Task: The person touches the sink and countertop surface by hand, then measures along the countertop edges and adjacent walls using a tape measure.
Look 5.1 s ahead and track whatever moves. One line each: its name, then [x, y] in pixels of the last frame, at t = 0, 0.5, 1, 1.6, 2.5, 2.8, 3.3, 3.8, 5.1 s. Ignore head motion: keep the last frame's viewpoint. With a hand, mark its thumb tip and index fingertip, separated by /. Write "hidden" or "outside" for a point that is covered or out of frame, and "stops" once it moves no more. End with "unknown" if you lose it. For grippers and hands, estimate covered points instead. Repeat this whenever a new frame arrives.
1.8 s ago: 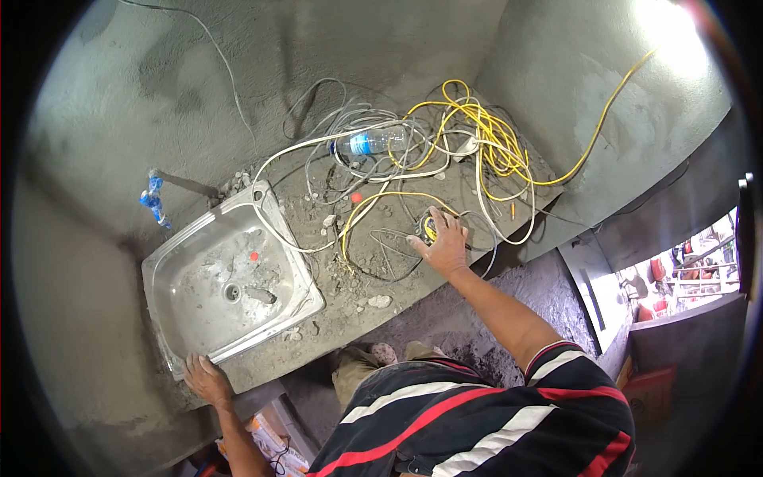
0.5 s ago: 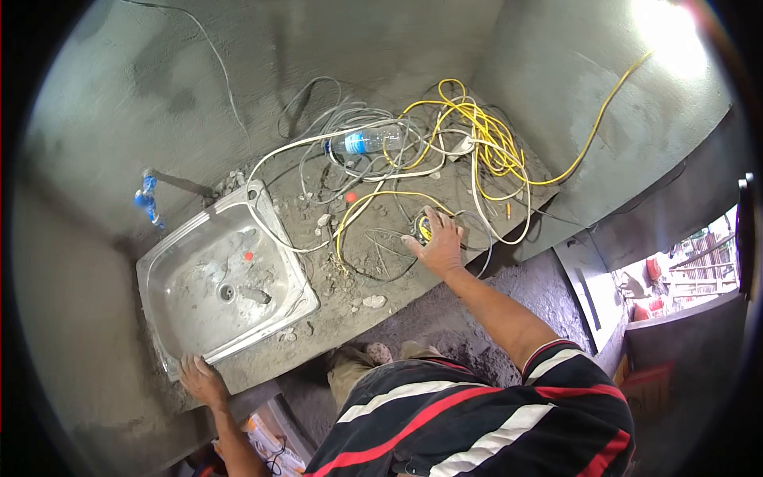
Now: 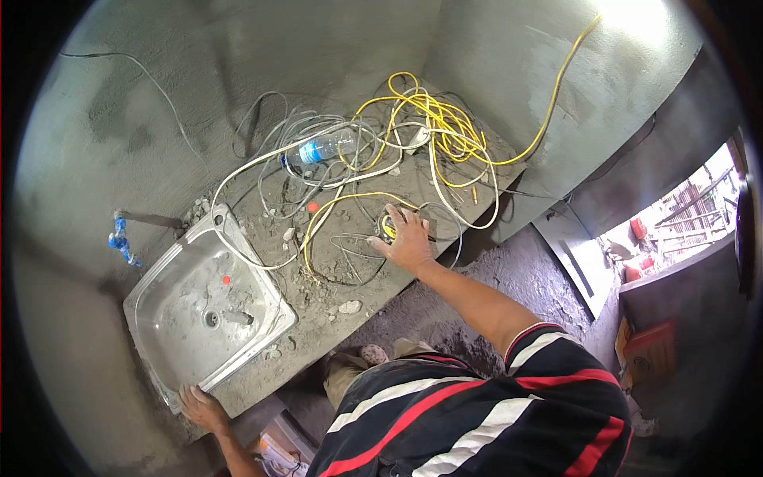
left hand: [193, 387]/[187, 385] [191, 389]/[187, 387] [192, 390]/[185, 387] [193, 389]/[186, 387] [193, 388]/[186, 387] [193, 390]/[186, 388] [192, 389]/[184, 386] [196, 394]/[179, 398] [333, 280]/[325, 280]
right hand: [375, 241]/[393, 205] [373, 239]/[388, 204] [374, 241]/[389, 205] [373, 241]/[391, 204] [374, 241]/[392, 205] [372, 241]/[391, 205] [371, 249]/[392, 204] [420, 180]/[439, 145] [405, 251]/[386, 214]

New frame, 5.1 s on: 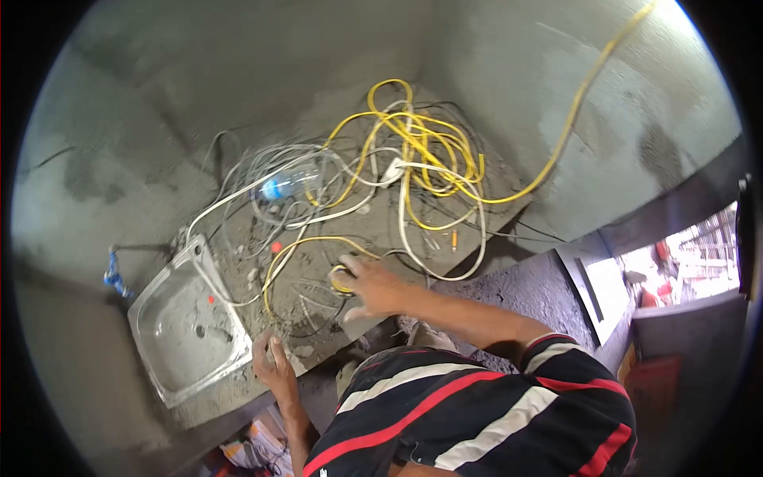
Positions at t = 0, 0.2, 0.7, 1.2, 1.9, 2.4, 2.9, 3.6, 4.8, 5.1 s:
yellow and black tape measure: [342, 283] [338, 277] [394, 286] [537, 374] [588, 347] [571, 284] [590, 280] [582, 273] stops
left hand: [274, 339]/[270, 334] [305, 323]/[302, 317] [378, 280]/[380, 281] [475, 198]/[469, 198] [465, 143]/[461, 145] [514, 158]/[510, 165] [473, 119]/[470, 121] [468, 120]/[466, 121] stops
right hand: [350, 313]/[333, 273] [340, 298]/[331, 261] [386, 315]/[384, 267] [532, 377]/[535, 357] [591, 348]/[583, 336] [573, 272]/[564, 268] [587, 278]/[587, 267] [580, 270]/[584, 259] stops

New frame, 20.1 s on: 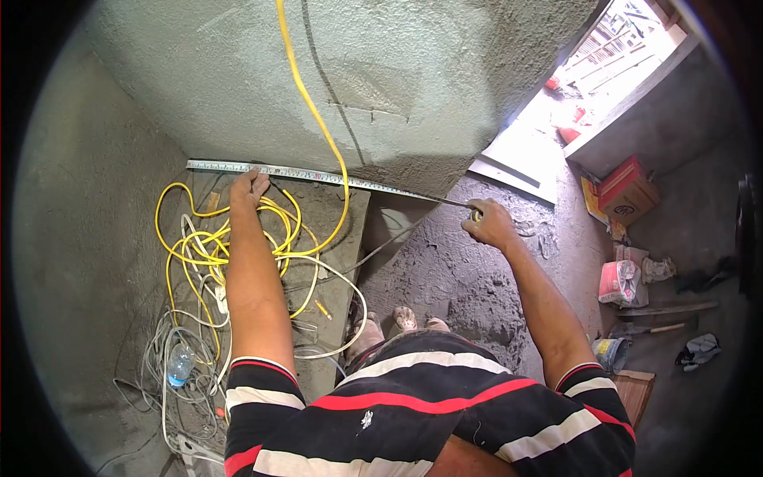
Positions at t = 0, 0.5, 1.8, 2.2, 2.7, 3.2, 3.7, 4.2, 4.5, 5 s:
yellow and black tape measure: [476, 216] [454, 235] hidden hidden outside outside outside outside outside outside
left hand: [254, 170]/[256, 168] [283, 168]/[286, 168] outside/[261, 471] outside outside outside outside outside outside outside
right hand: [467, 225]/[471, 204] [445, 244]/[444, 216] [464, 317]/[464, 321] [467, 387]/[472, 386] outside/[363, 475] outside outside outside stops

